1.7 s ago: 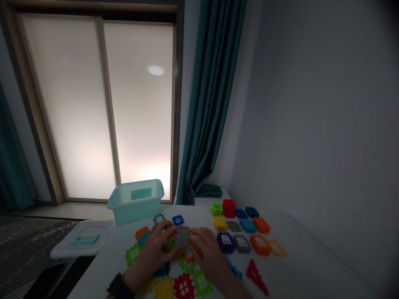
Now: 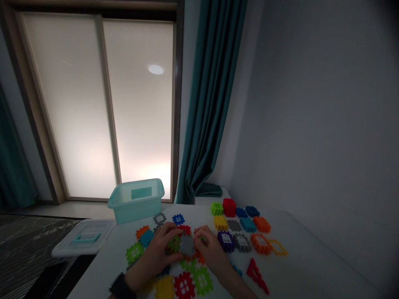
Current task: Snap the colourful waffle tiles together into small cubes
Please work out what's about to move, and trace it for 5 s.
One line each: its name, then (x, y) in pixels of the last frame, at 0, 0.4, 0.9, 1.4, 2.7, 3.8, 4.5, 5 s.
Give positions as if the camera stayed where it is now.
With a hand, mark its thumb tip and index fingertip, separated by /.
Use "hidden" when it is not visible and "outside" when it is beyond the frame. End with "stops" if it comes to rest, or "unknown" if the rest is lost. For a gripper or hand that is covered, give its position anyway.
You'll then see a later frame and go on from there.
gray solid waffle tile: (186, 244) (187, 245) (185, 240) (184, 242) (184, 236) (231, 222) stops
left hand: (181, 257)/(184, 233) (181, 259)/(183, 236) (180, 243)/(182, 240) (181, 249)/(181, 243) (180, 249)/(179, 230) (220, 230)/(221, 215) (213, 224)/(217, 214) (212, 218)/(215, 208)
right hand: (193, 236)/(195, 245) (193, 238)/(194, 244) (193, 241)/(191, 245) (194, 245)/(188, 247) (196, 246)/(189, 240) (241, 229)/(236, 222) stops

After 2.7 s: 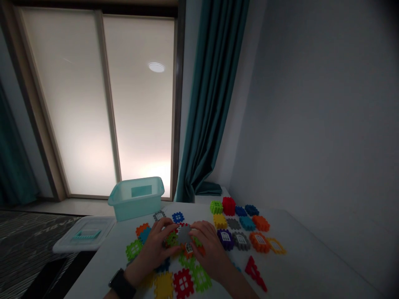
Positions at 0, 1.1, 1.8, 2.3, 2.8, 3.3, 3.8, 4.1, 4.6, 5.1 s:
gray solid waffle tile: (184, 234) (232, 220) stops
left hand: (179, 247)/(179, 228) (220, 228)/(221, 214) (212, 222)/(216, 213) (211, 217)/(214, 207) (211, 215)/(214, 205) (210, 215)/(214, 207) (211, 217)/(214, 210) (212, 224)/(215, 220) (195, 225)/(198, 223) (175, 241)/(179, 236)
right hand: (195, 244)/(188, 238) (241, 227)/(235, 221) (242, 224)/(236, 220) (241, 226)/(236, 222) (242, 226)/(236, 222) (241, 227)/(237, 228) (241, 227)/(235, 227) (238, 227)/(233, 227) (218, 227)/(212, 224) unknown

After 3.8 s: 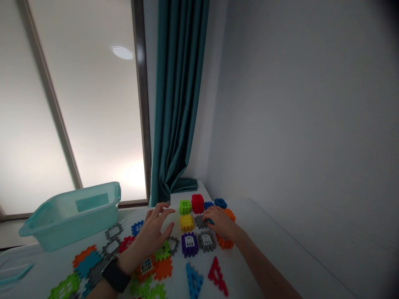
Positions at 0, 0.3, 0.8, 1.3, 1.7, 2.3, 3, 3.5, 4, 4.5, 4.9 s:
red window waffle tile: (130, 241) (130, 241) (130, 241) (130, 241) (130, 241) (130, 242) (107, 255) (100, 256) (106, 258) (105, 251) (108, 265)
left hand: (171, 223)/(175, 213) (173, 231)/(178, 225) (152, 236)/(158, 232) (125, 263)/(131, 255) (122, 266)/(131, 255) (120, 261)/(128, 243) (121, 260)/(123, 236) (117, 256)/(122, 240) (120, 263)/(123, 237) (121, 258)/(119, 243) (124, 268)/(126, 243)
right hand: (208, 224)/(202, 226) (203, 227)/(198, 226) (180, 232)/(174, 230) unknown

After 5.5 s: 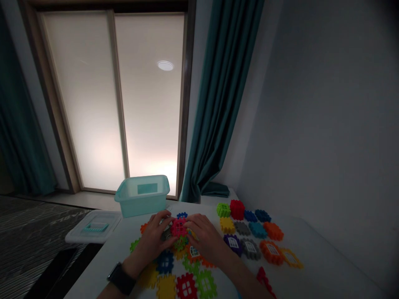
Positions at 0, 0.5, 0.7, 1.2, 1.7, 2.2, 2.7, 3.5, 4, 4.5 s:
red window waffle tile: (180, 227) (180, 227) (182, 228) (184, 237) (183, 230) (180, 226) (182, 227) (202, 218) (224, 210) (239, 202)
left hand: (175, 236)/(175, 221) (174, 236)/(177, 225) (175, 230)/(178, 230) (179, 231)/(174, 241) (177, 231)/(179, 237) (174, 237)/(176, 221) (173, 234)/(178, 222) (193, 225)/(197, 214) (211, 216)/(213, 209) (220, 217)/(222, 213)
right hand: (189, 234)/(183, 231) (189, 233)/(183, 232) (190, 227)/(187, 229) (190, 229)/(192, 233) (190, 229)/(185, 233) (191, 234)/(186, 232) (192, 234)/(186, 230) (213, 226)/(206, 217) (232, 217)/(227, 213) (246, 207)/(240, 203)

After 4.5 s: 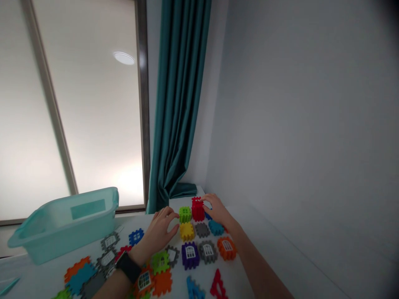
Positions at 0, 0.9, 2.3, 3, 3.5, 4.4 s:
gray solid waffle tile: (93, 285) (93, 285) (93, 285) (93, 285) (90, 284) (118, 261)
left hand: (176, 226)/(179, 220) (176, 228)/(180, 223) (128, 245)/(133, 239) outside/(93, 275) outside/(86, 285) (108, 283)/(115, 257)
right hand: (204, 207)/(199, 204) (204, 207)/(199, 202) (161, 233)/(155, 229) (122, 278)/(114, 274) (114, 290)/(108, 278) (131, 265)/(125, 272)

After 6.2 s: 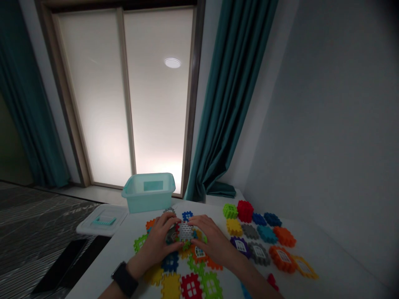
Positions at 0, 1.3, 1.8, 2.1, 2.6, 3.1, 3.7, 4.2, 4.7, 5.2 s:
gray solid waffle tile: (185, 232) (185, 230) (186, 234) (187, 235) (185, 232) (183, 231) (185, 232) (192, 235) (215, 238) (253, 231)
left hand: (179, 244)/(181, 223) (181, 240)/(180, 231) (181, 230)/(176, 241) (181, 231)/(177, 242) (180, 238)/(180, 233) (179, 242)/(178, 230) (176, 244)/(179, 226) (182, 247)/(186, 229) (204, 249)/(207, 232) (235, 238)/(237, 226)
right hand: (193, 242)/(186, 228) (195, 234)/(190, 235) (193, 227)/(196, 233) (194, 227)/(195, 233) (195, 237)/(190, 239) (189, 241)/(186, 238) (196, 243)/(189, 234) (203, 249)/(196, 239) (227, 248)/(220, 241) (262, 240)/(255, 232)

